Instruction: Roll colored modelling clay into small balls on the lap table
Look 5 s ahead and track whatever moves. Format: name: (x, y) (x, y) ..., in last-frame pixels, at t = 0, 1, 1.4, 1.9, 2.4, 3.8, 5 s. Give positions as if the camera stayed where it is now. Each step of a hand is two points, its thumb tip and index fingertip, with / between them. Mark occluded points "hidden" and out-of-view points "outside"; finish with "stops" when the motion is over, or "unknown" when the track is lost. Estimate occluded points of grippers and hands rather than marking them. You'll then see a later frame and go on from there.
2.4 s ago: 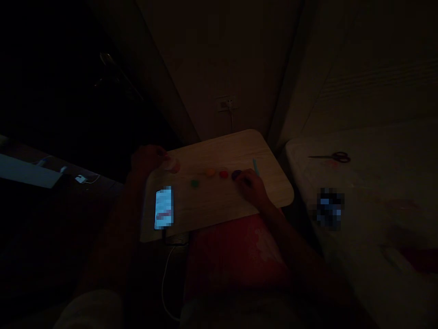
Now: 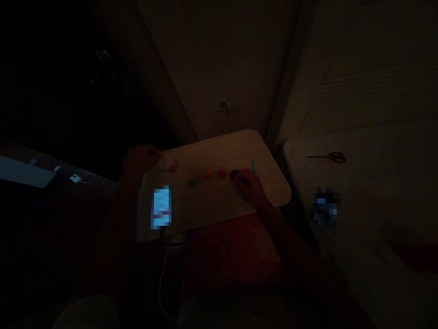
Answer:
left hand: (161, 156)/(159, 155) (234, 183)/(235, 179) (233, 184)/(234, 182) (234, 188)/(234, 184) (235, 191)/(239, 184) (231, 191)/(235, 185) (231, 192)/(233, 185)
right hand: (237, 180)/(235, 181) (237, 181)/(227, 185) (233, 185)/(225, 186) (231, 186)/(227, 186) (230, 191)/(227, 192) stops

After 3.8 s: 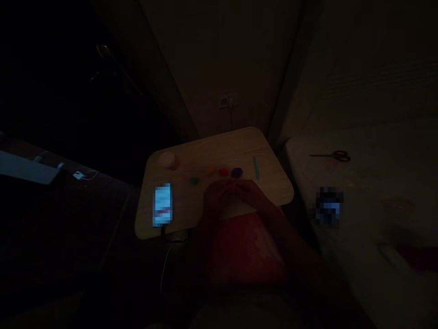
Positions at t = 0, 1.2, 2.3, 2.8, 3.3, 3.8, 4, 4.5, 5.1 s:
right hand: (229, 188)/(227, 193) (231, 186)/(228, 193) (228, 188)/(226, 191) (230, 186)/(227, 191) (231, 185)/(231, 194) (231, 182)/(228, 187) (234, 183)/(227, 182) (232, 185)/(225, 184) (228, 187)/(224, 190)

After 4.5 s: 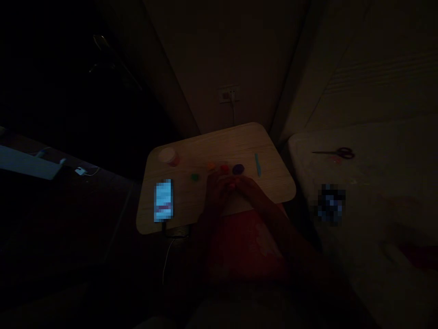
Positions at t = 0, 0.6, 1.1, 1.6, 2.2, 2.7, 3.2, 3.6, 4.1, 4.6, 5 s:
right hand: (233, 181)/(226, 180) (229, 183)/(225, 186) (228, 183)/(223, 186) (229, 183)/(227, 187) (229, 184)/(228, 188) (229, 182)/(225, 185) (228, 183)/(225, 190) (231, 185)/(226, 189) (229, 186)/(226, 189) (230, 188)/(228, 191) (230, 187)/(229, 190)

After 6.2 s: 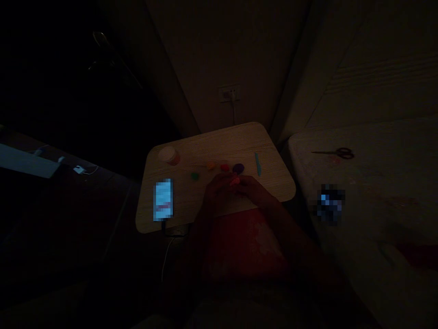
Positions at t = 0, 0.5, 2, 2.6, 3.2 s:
pink clay piece: (235, 182) (231, 182) (229, 186) (219, 180) (220, 177)
left hand: (234, 187)/(237, 179) (229, 182)/(231, 181) (234, 190)/(235, 181) (222, 178)/(225, 177) (224, 178)/(225, 176)
right hand: (231, 186)/(232, 190) (228, 188)/(229, 191) (230, 185)/(233, 194) (236, 176)/(233, 179) (237, 173)/(238, 170)

